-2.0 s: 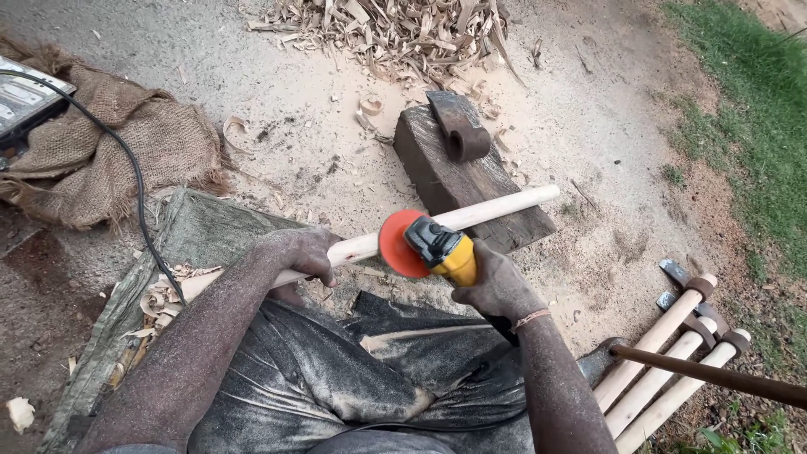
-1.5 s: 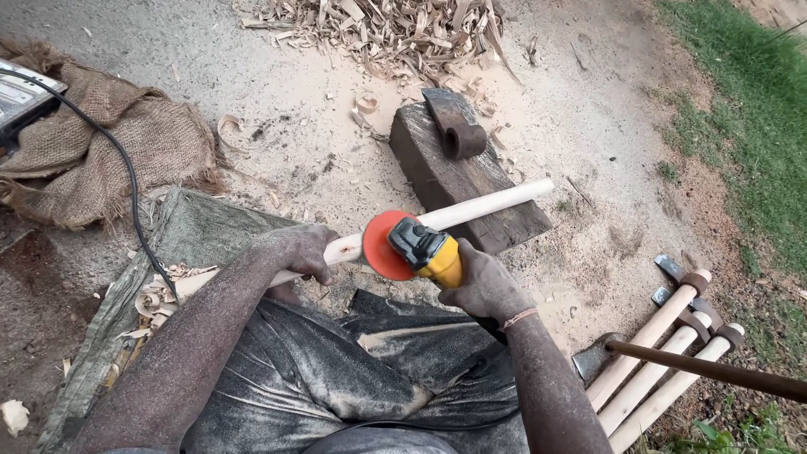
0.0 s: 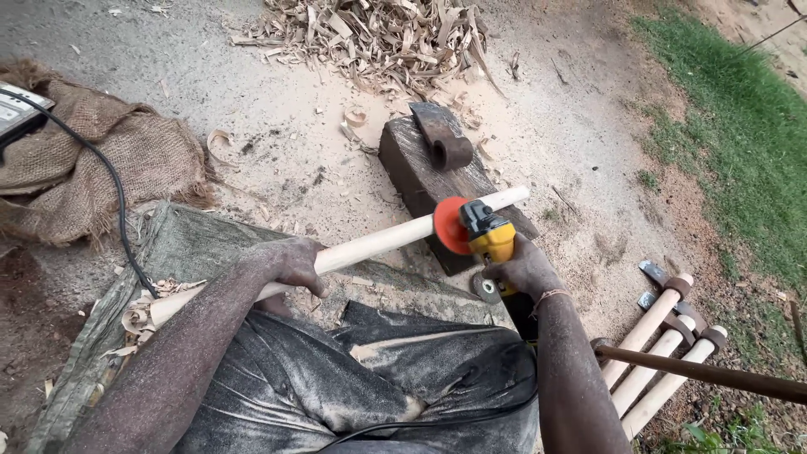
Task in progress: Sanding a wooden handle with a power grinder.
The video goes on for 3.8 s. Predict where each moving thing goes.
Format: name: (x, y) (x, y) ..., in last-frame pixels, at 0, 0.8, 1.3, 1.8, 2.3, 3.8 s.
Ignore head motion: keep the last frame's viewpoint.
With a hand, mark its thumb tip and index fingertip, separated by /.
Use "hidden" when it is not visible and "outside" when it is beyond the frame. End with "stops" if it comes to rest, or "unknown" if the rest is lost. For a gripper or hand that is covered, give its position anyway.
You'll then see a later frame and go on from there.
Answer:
yellow angle grinder: (493, 246) (437, 267) (437, 264) (450, 263) (477, 257) (488, 246)
right hand: (481, 279)/(496, 244) (447, 302)/(454, 258) (443, 297)/(455, 253) (453, 295)/(462, 253) (472, 289)/(483, 251) (477, 282)/(486, 240)

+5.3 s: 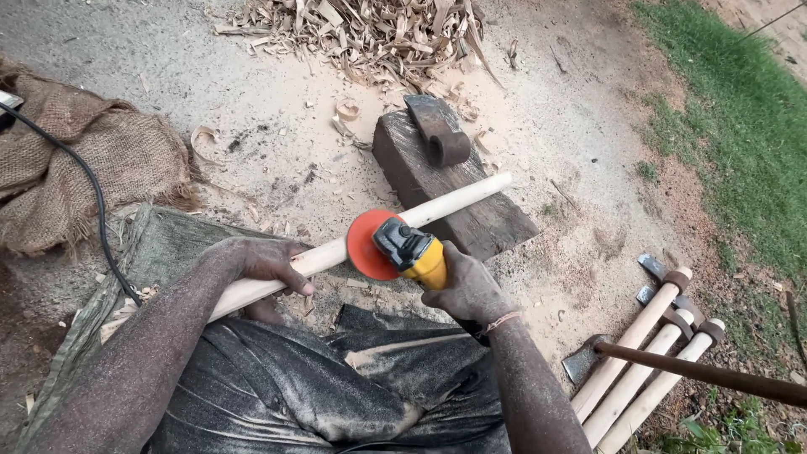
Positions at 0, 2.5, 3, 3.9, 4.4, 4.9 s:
yellow angle grinder: (425, 264) (441, 282) (527, 284) (523, 286) (508, 286) (503, 285)
pale wooden handle: (318, 259) (374, 233) (378, 220) (527, 268) stops
left hand: (313, 292)/(313, 266) (343, 237)/(345, 201) (289, 261)/(272, 223) (470, 380)/(483, 360) (431, 373)/(452, 357) (429, 364)/(448, 349)
right hand: (432, 301)/(440, 257) (451, 300)/(444, 274) (535, 284)/(514, 257) (525, 283)/(508, 263) (521, 288)/(504, 264) (517, 287)/(499, 264)

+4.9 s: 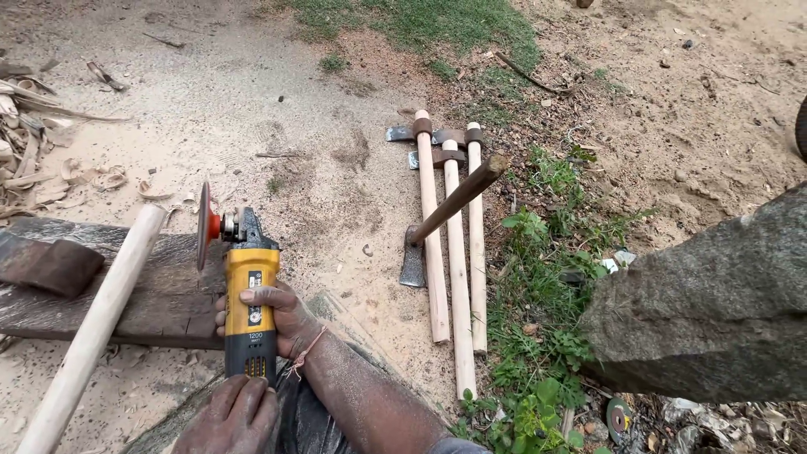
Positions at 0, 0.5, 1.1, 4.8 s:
yellow angle grinder: (251, 295) (247, 297) (248, 293) (278, 296)
right hand: (245, 294)/(229, 284) (242, 294)/(224, 277) (245, 290)/(226, 283) (278, 289)/(257, 291)

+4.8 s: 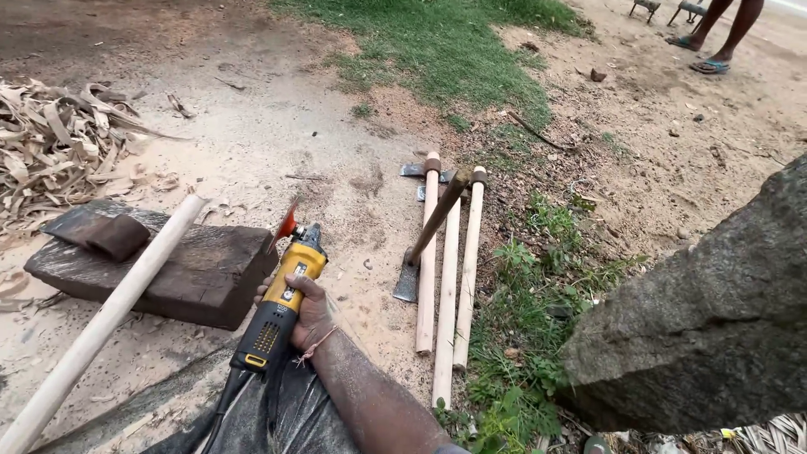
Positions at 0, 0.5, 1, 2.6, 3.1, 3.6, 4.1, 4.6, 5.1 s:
yellow angle grinder: (289, 285) (312, 271) (314, 274) (316, 272) (310, 283) (311, 295) (317, 286) stops
pale wooden handle: (101, 325) (101, 325) (101, 325) outside outside (40, 373) (97, 294) (129, 273) (109, 282)
right hand: (290, 277)/(271, 279) (314, 266)/(297, 267) (318, 267)/(302, 260) (318, 270)/(308, 267) (311, 276)/(298, 276) (313, 285)/(300, 287) (318, 282)/(307, 282) stops

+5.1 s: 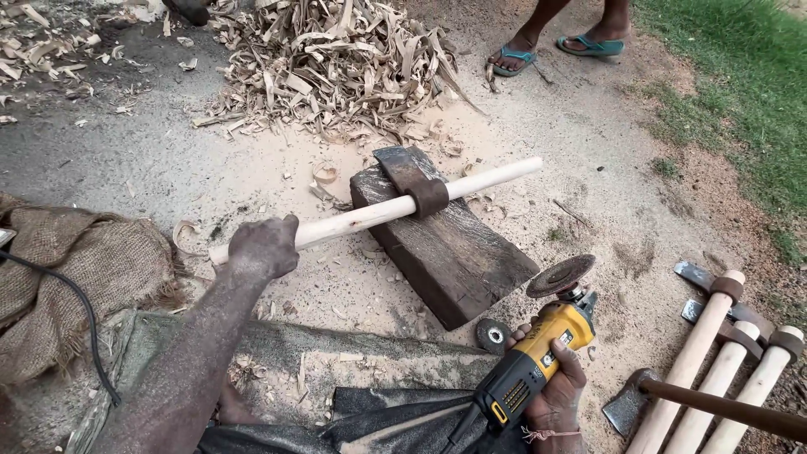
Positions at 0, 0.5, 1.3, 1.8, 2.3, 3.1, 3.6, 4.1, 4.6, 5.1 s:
yellow angle grinder: (546, 342) (544, 341) (541, 345) (540, 342) (539, 344) (532, 345) (533, 346) (529, 344) (534, 347) (537, 347)
pale wooden handle: (381, 213) (404, 204) (429, 200) (437, 193) (450, 195) (446, 202) (452, 202) (455, 197) (452, 206) (427, 219)
rusty axe head: (414, 182) (414, 182) (414, 182) (414, 182) (414, 182) (406, 196) (409, 192) (410, 199) stops
left hand: (287, 254)/(287, 235) (324, 223)/(325, 210) (357, 222)/(354, 210) (368, 215)/(366, 204) (382, 228)/(381, 211) (372, 251)/(374, 235) (385, 228)/(383, 218) (382, 237)/(385, 221) (373, 264)/(374, 244) (332, 277)/(324, 266)
right hand: (553, 343)/(534, 323) (552, 341)/(531, 324) (547, 343)/(529, 324) (546, 342)/(525, 326) (541, 343)/(521, 330) (531, 348)/(515, 331) (529, 348)/(515, 330) (527, 348)/(511, 332) (530, 353)/(517, 334) (531, 351)/(518, 332)

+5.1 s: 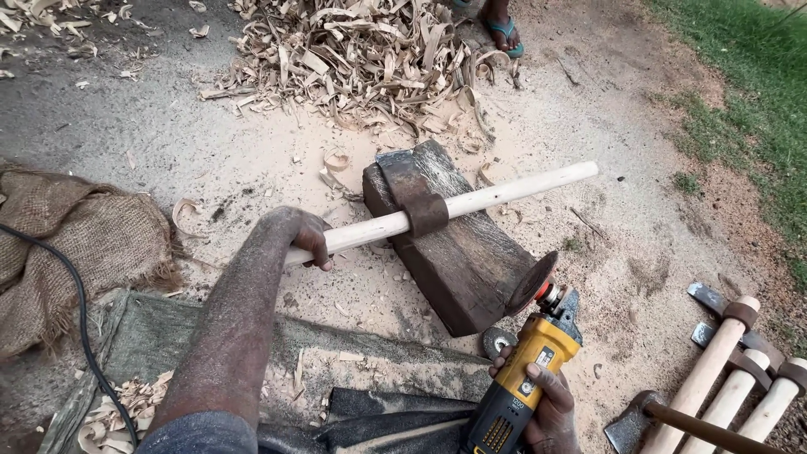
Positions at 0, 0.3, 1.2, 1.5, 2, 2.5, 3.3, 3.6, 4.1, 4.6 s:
yellow angle grinder: (535, 359) (533, 359) (525, 358) (529, 355) (528, 359) (517, 353) (524, 363) (520, 365) (526, 367) (539, 367)
pale wooden handle: (429, 214) (384, 226) (319, 244) (309, 249) (299, 268) (343, 232) (219, 273) (264, 251) (248, 161) (269, 156)
left hand: (325, 269)/(318, 256) (284, 281)/(283, 258) (233, 305)/(223, 272) (270, 286)/(249, 263) (390, 268)/(360, 206) (430, 227)/(407, 186) (325, 251)/(325, 229) (277, 264)/(285, 242) (253, 193)/(246, 181) (178, 163)/(189, 179)
right hand: (529, 364)/(515, 341) (528, 363)/(514, 345) (521, 364)/(510, 342) (525, 358)/(510, 339) (523, 359)/(514, 337) (501, 366)/(498, 341) (517, 364)/(506, 347) (520, 366)/(513, 341) (525, 363)/(518, 344) (544, 362)/(517, 346)

